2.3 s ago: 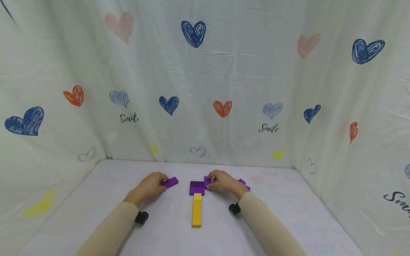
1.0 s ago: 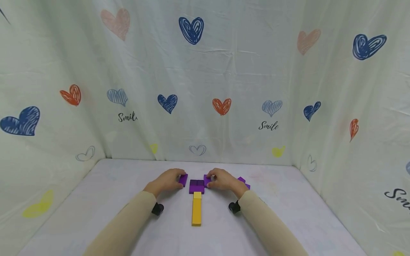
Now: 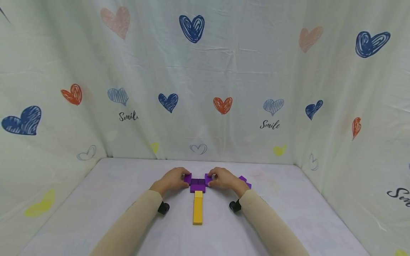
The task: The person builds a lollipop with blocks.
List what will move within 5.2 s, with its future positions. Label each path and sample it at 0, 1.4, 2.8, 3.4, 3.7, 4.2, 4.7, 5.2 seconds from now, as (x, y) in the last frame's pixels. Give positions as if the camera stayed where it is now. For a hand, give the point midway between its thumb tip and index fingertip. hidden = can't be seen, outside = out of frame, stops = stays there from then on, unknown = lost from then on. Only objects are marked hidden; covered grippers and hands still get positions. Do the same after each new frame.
small purple cube block: hidden hidden (233, 181) (223, 177) (216, 174) (211, 170) (201, 171) (194, 175)
right hand: (206, 182) (205, 182) (231, 183) (221, 179) (214, 176) (209, 171) (198, 172) (192, 176)

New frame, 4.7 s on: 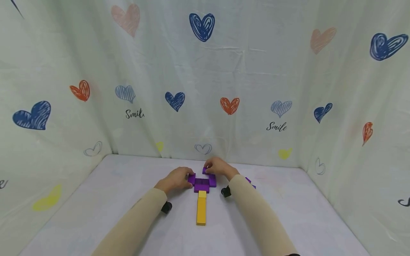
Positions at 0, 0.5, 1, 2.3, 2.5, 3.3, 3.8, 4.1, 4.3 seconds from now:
small purple cube block: (205, 171) (198, 175) stops
small purple cube block: (247, 181) (247, 181) (247, 181) (245, 182) (243, 181) (236, 179) (222, 173) (215, 171) (212, 170)
right hand: (202, 172) (196, 175) (196, 176) (244, 182) (242, 182) (234, 180) (220, 175) (213, 170) (210, 170)

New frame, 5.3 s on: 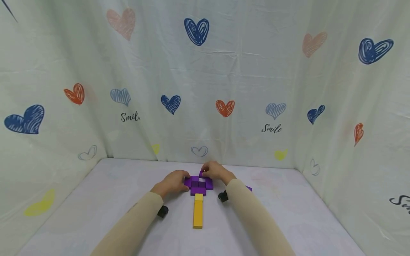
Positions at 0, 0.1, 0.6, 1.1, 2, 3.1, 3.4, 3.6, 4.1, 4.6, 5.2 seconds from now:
right hand: (199, 175) (199, 175) (198, 175) (198, 177) (197, 180) (205, 184) (205, 184) (205, 184) (222, 182) (242, 194) (240, 192)

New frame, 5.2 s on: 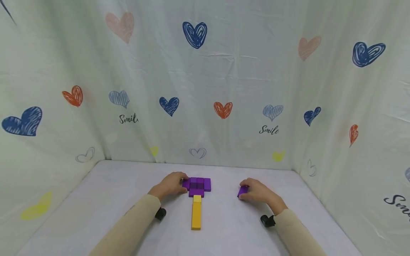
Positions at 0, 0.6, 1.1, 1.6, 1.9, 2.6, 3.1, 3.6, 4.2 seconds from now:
purple rectangular block: (243, 191) (237, 188) (229, 182) (221, 175) (213, 174) (198, 174) stops
right hand: (239, 193) (237, 189) (229, 183) (219, 177) (210, 175) (195, 174) stops

